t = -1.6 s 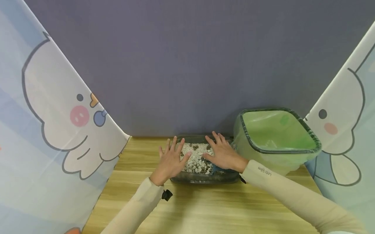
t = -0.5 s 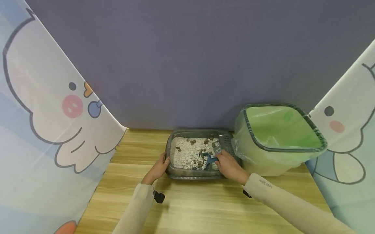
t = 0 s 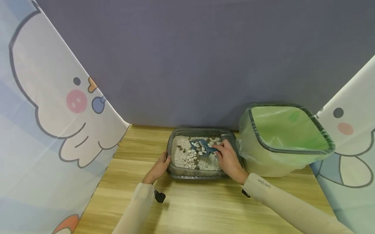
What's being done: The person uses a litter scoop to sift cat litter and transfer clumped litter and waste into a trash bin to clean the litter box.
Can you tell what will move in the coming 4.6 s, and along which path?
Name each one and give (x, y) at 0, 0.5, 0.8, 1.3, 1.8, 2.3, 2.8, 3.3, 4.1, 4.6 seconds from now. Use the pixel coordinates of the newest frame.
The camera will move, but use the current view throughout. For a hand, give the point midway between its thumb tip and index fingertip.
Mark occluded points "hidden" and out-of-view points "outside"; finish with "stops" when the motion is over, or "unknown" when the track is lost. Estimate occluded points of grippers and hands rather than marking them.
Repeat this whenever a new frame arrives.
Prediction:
blue slotted litter scoop: (203, 148) (210, 154) (210, 156) (199, 158) (191, 152) (197, 141) (198, 143) (202, 141) (215, 125) (268, 108)
right hand: (215, 151) (220, 156) (220, 160) (210, 162) (202, 158) (210, 153) (214, 153) (218, 152) (238, 136) (296, 121)

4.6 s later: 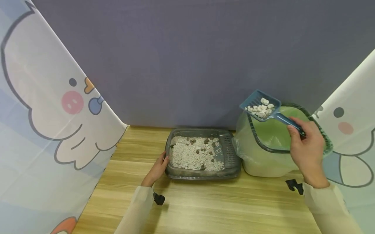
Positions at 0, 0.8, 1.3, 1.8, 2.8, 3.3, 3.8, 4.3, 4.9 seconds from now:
blue slotted litter scoop: (265, 109) (290, 120) (250, 124) (212, 154) (201, 161) (192, 161) (193, 151) (193, 144) (202, 139)
right hand: (294, 121) (327, 130) (279, 137) (228, 158) (213, 163) (200, 164) (206, 158) (212, 155) (219, 151)

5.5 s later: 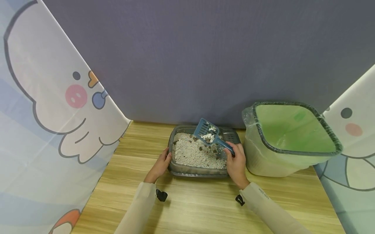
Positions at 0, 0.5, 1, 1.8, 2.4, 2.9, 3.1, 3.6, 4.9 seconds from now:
blue slotted litter scoop: (210, 135) (208, 133) (208, 132) (255, 105) (309, 113) (317, 109) (310, 109) (247, 123) (201, 161)
right hand: (227, 147) (227, 146) (226, 146) (282, 124) (343, 129) (354, 132) (349, 132) (279, 140) (213, 162)

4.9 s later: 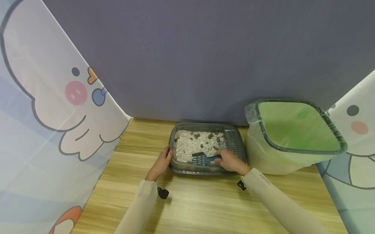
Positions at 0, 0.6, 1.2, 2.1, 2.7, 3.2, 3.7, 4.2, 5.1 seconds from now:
blue slotted litter scoop: (202, 159) (194, 157) (190, 154) (200, 137) (206, 134) (208, 134) (203, 137) (207, 132) (239, 111)
right hand: (214, 160) (203, 160) (201, 155) (220, 149) (225, 145) (228, 145) (224, 146) (226, 144) (270, 128)

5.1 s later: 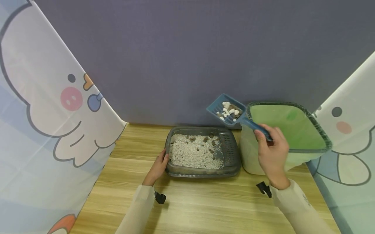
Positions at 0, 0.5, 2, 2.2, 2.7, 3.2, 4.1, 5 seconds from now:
blue slotted litter scoop: (232, 113) (288, 115) (203, 156) (197, 157) (187, 149) (187, 145) (182, 150) (197, 135)
right hand: (261, 128) (321, 128) (215, 157) (210, 159) (200, 150) (198, 145) (196, 150) (215, 144)

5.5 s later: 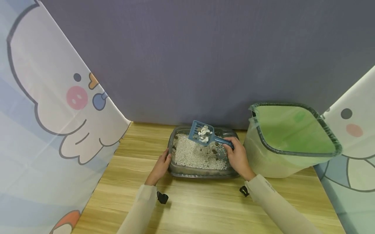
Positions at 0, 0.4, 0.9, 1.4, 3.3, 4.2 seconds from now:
blue slotted litter scoop: (205, 135) (205, 133) (204, 131) (245, 107) (217, 154) (216, 143)
right hand: (224, 143) (225, 142) (226, 140) (275, 122) (224, 149) (224, 141)

